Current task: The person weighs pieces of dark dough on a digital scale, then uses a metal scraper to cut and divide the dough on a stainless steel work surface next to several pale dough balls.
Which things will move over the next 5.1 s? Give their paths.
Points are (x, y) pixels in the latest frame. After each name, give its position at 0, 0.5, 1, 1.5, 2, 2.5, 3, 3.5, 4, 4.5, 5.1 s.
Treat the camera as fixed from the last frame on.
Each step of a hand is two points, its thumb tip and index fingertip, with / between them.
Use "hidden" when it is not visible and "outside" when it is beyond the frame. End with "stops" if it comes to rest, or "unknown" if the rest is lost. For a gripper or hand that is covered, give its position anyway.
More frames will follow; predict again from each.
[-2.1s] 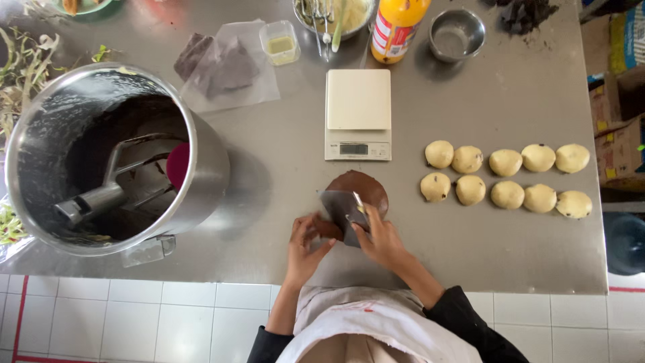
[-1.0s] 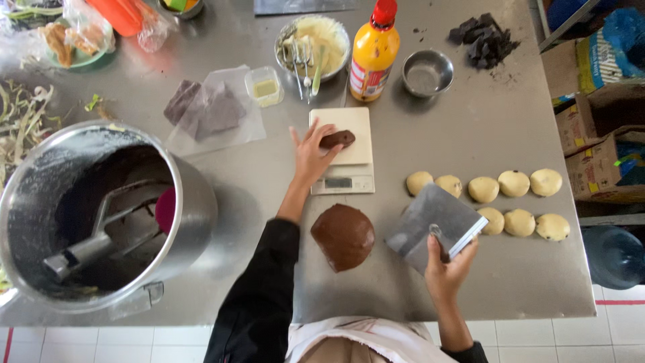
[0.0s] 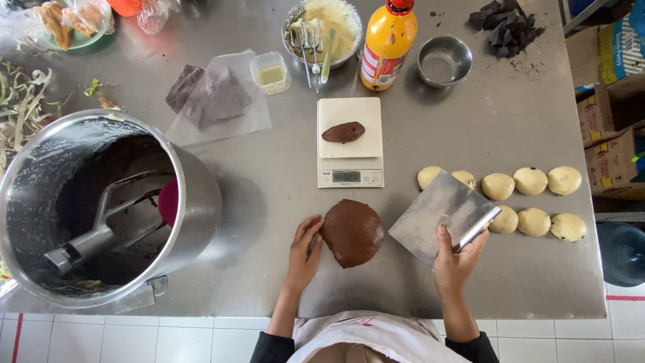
metal dough scraper: (443, 219) (334, 236) (311, 230) (427, 225) (420, 228) (410, 235) (409, 237) (419, 235) (412, 256) (331, 274) (395, 247)
left hand: (318, 237)/(322, 223) (320, 240)/(318, 230) (309, 253)/(304, 243) (347, 128)/(346, 120) (318, 228)/(320, 214) (322, 238)/(321, 228) (326, 239)/(324, 234) (328, 259)/(323, 256) (352, 267)/(348, 256) (330, 285)/(331, 280) (304, 243)/(292, 218)
right hand: (442, 227)/(468, 215) (345, 253)/(358, 214) (324, 249)/(324, 208) (428, 229)/(460, 200) (423, 232)/(451, 203) (413, 238)/(441, 207) (412, 240)/(441, 209) (423, 242)/(454, 211) (414, 262)/(442, 228) (362, 297)/(339, 265) (403, 254)/(426, 212)

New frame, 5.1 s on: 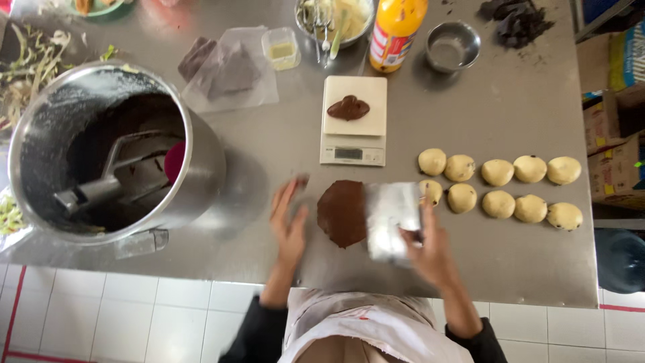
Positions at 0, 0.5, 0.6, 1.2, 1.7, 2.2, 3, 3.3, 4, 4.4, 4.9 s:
metal dough scraper: (393, 221) (436, 215) (433, 215) (415, 214) (413, 206) (372, 204) (328, 204) (409, 201) (422, 202) stops
left hand: (305, 209)/(296, 184) (336, 165)/(324, 142) (321, 191)/(319, 174) (324, 208)/(322, 202) (323, 202)/(321, 198) (324, 205)/(321, 198) (291, 210)/(288, 201) (338, 153)/(321, 121) (321, 219)/(320, 209) (325, 206)/(324, 201) (325, 203)/(324, 201)
right hand: (400, 228)/(425, 188) (438, 220)/(469, 188) (437, 220)/(468, 188) (420, 220)/(447, 187) (417, 212)/(444, 180) (377, 211)/(407, 176) (336, 215)/(355, 179) (410, 205)/(450, 175) (426, 207)/(464, 177) stops

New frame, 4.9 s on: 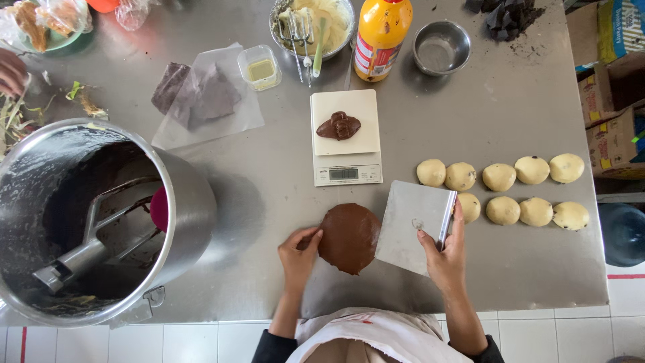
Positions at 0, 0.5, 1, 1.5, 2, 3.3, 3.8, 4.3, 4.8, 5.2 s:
metal dough scraper: (415, 228) (368, 173) (319, 130) (423, 191) (446, 199) outside outside (493, 229) (334, 201) (319, 195)
large mound of dark dough: (349, 238) (349, 238) (349, 238) (349, 238) (349, 238) (349, 238) (349, 238) (355, 231) (338, 237) (336, 227)
small lump of dark dough: (339, 127) (339, 127) (339, 127) (339, 127) (339, 127) (424, 182) (530, 242) (555, 244) stops
left hand: (319, 232)/(317, 229) (314, 141)/(307, 122) (314, 142)/(303, 126) (306, 234)/(302, 226) (311, 228)/(308, 226) (459, 190)/(455, 182) (544, 285)/(565, 257) (337, 224)/(320, 211) (323, 213)/(320, 200) (321, 212)/(309, 197)
right hand: (420, 232)/(455, 199) (375, 180)/(401, 140) (335, 151)/(322, 101) (427, 196)/(455, 157) (452, 204)/(485, 171) outside outside (490, 242)/(507, 221) (350, 221)/(348, 189) (329, 216)/(329, 196)

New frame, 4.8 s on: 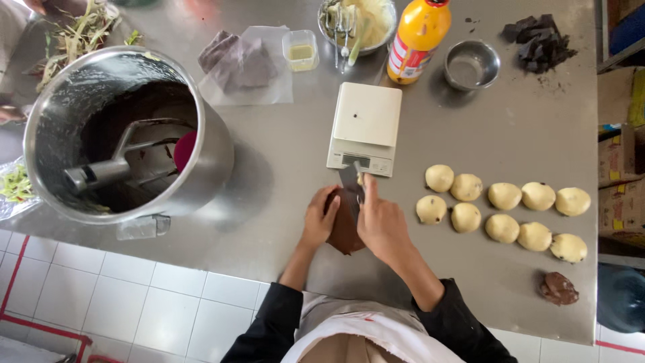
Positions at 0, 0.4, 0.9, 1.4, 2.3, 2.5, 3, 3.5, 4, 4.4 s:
metal dough scraper: (351, 184) (336, 181) (331, 178) (339, 222) (568, 301) (541, 296) (428, 252) (444, 250) (491, 275) (505, 285)
large mound of dark dough: (346, 224) (345, 215) (363, 205) stops
oblong slab of dark dough: hidden hidden (286, 184) (282, 212) (626, 284) (570, 269) (540, 227) (526, 233) stops
small chunk of dark dough: hidden hidden hidden hidden hidden hidden (407, 253) (417, 259) (376, 103) (379, 107)
left hand: (337, 197)/(336, 185) (334, 198)/(325, 181) (329, 218)/(319, 201) (316, 230)/(299, 235) (445, 269)/(429, 242) (417, 284)/(420, 250) (413, 267)/(415, 242) (412, 269)/(424, 251) (390, 115)/(383, 83) (416, 275)/(417, 243)
right hand: (362, 206)/(367, 175) (341, 202)/(345, 184) (343, 186)/(351, 161) (362, 252)/(352, 223) (566, 306)/(595, 300) (537, 300)/(590, 305) (427, 289)/(448, 243) (440, 270)/(478, 244) (490, 280)/(548, 272) (502, 289)/(557, 286)

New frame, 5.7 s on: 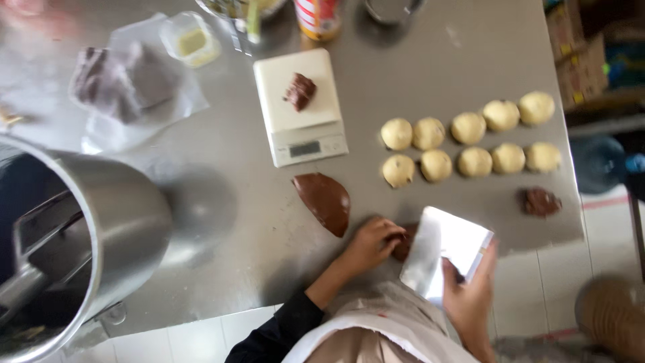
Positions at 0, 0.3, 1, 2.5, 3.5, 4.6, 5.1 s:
metal dough scraper: (446, 254) (412, 249) (491, 235) (443, 196) (461, 210) (275, 99) (299, 121)
tiny scrap of dark dough: hidden hidden hidden hidden hidden (274, 115) (236, 172)
left hand: (397, 242)/(402, 231) (391, 245)/(393, 233) (343, 167)/(333, 141) (242, 121)/(235, 112) (311, 113)/(266, 73) (275, 121)/(269, 111) (251, 164)/(239, 157)
right hand: (446, 261)/(495, 240) (415, 262)/(445, 222) (488, 241)/(553, 226) (444, 201)/(487, 170) (460, 217)/(511, 191) (297, 122)/(277, 67) (315, 124)/(319, 74)

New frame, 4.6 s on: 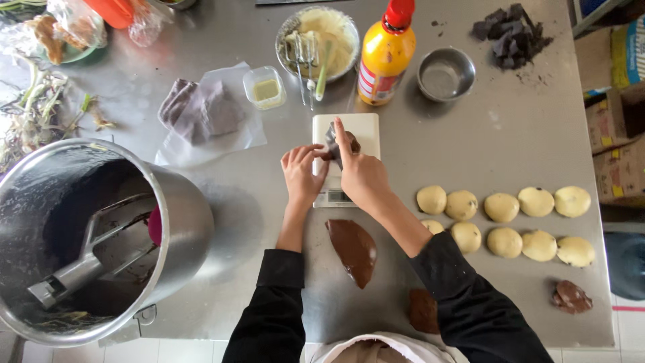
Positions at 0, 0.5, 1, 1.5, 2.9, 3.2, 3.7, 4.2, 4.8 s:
metal dough scraper: (334, 144) (353, 169) (431, 191) (484, 240) (339, 276) (333, 272) (405, 264) (426, 254) (429, 250)
tiny scrap of dark dough: (326, 155) (282, 200) (286, 208) (308, 239) (325, 264) (315, 269) (323, 267) stops
left hand: (327, 161)/(324, 152) (298, 196)/(290, 188) (295, 209)/(286, 198) (320, 236)/(312, 228) (326, 273)/(306, 254) (321, 274)/(311, 264) (359, 154)/(348, 139) (259, 83)/(247, 73) (256, 71)/(252, 65)
right hand: (348, 167)/(342, 119) (366, 173)/(380, 133) (445, 194)/(454, 164) (499, 245)/(509, 219) (354, 292)/(344, 258) (349, 292)/(336, 254) (417, 265)/(439, 231) (438, 256)/(465, 224) (440, 248)/(465, 221)

